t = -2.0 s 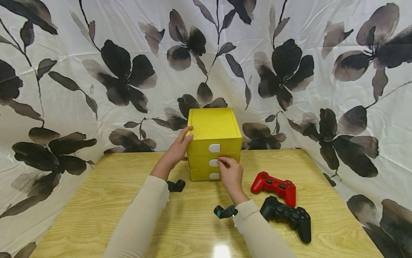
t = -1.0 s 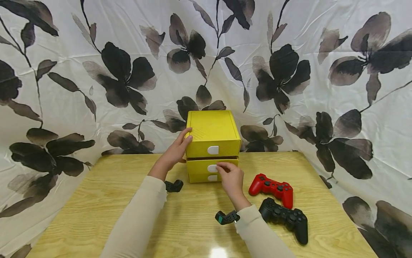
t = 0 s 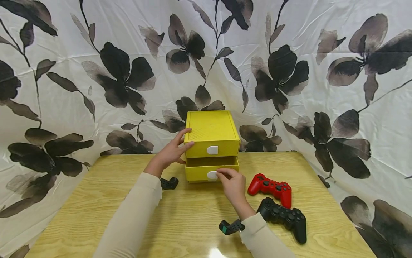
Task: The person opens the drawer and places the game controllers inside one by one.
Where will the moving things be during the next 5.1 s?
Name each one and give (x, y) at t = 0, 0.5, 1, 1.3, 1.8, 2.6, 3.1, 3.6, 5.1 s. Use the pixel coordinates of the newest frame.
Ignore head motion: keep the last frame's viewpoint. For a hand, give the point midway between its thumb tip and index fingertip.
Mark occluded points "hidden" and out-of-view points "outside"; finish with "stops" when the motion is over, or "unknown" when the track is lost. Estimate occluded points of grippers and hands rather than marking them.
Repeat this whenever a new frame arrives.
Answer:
yellow drawer with white tab: (212, 172) (212, 175) (212, 177) (212, 179) (212, 181) stops
right hand: (207, 171) (208, 175) (207, 179) (208, 181) (208, 186) (211, 191) (223, 193) (240, 195) (256, 206)

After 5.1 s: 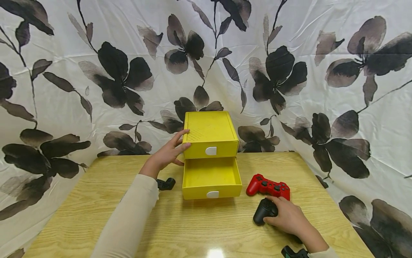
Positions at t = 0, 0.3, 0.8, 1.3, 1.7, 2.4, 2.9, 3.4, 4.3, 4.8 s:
black game controller: (279, 216) (279, 215) (279, 216) (279, 217) (278, 214) (277, 204) (276, 195) (273, 186) (266, 175) (260, 170)
right hand: (255, 207) (256, 207) (256, 208) (255, 208) (254, 205) (254, 196) (254, 187) (251, 179) (245, 167) (238, 164)

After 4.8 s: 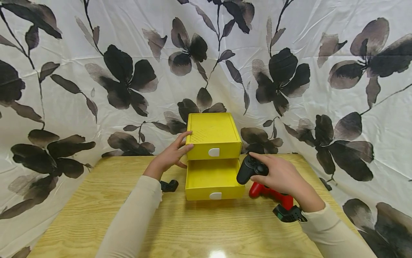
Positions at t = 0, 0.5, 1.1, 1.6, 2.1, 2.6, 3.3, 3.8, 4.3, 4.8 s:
black game controller: (263, 171) (255, 169) (246, 166) (239, 166) (230, 166) (224, 166) (218, 168) (217, 170) (216, 173) (215, 175)
right hand: (241, 165) (232, 163) (224, 161) (217, 161) (208, 161) (203, 162) (196, 164) (195, 166) (195, 169) (194, 171)

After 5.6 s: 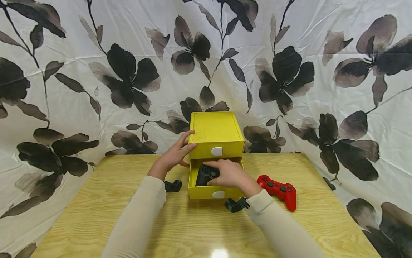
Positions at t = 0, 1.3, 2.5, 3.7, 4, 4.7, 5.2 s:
right hand: (197, 173) (197, 176) (203, 173) (206, 188) (208, 189) (209, 195) (210, 195)

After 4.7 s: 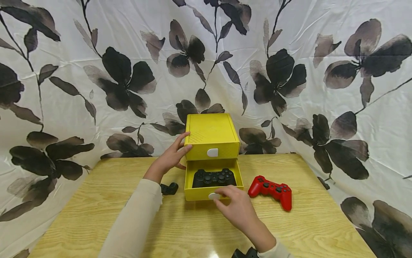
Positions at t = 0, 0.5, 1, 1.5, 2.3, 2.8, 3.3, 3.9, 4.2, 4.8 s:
yellow drawer with white tab: (212, 190) (213, 190) (213, 190) (213, 189) (214, 186) (214, 182) (213, 177) (213, 172) (213, 170) (212, 167)
right hand: (205, 196) (206, 196) (207, 195) (208, 193) (209, 188) (209, 182) (209, 176) (208, 169) (208, 166) (207, 162)

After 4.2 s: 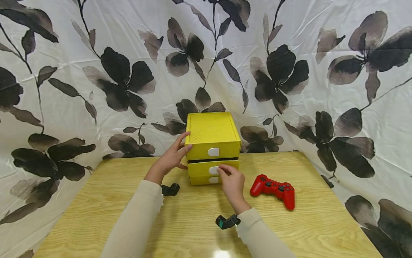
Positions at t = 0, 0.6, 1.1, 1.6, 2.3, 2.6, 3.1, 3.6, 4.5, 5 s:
yellow drawer with white tab: (212, 181) (212, 181) (212, 181) (212, 181) (212, 181) (213, 179) (213, 179) (213, 182) (214, 189) (214, 192)
right hand: (209, 166) (208, 162) (208, 162) (210, 167) (209, 174) (208, 175) (208, 176) (208, 179) (209, 189) (210, 195)

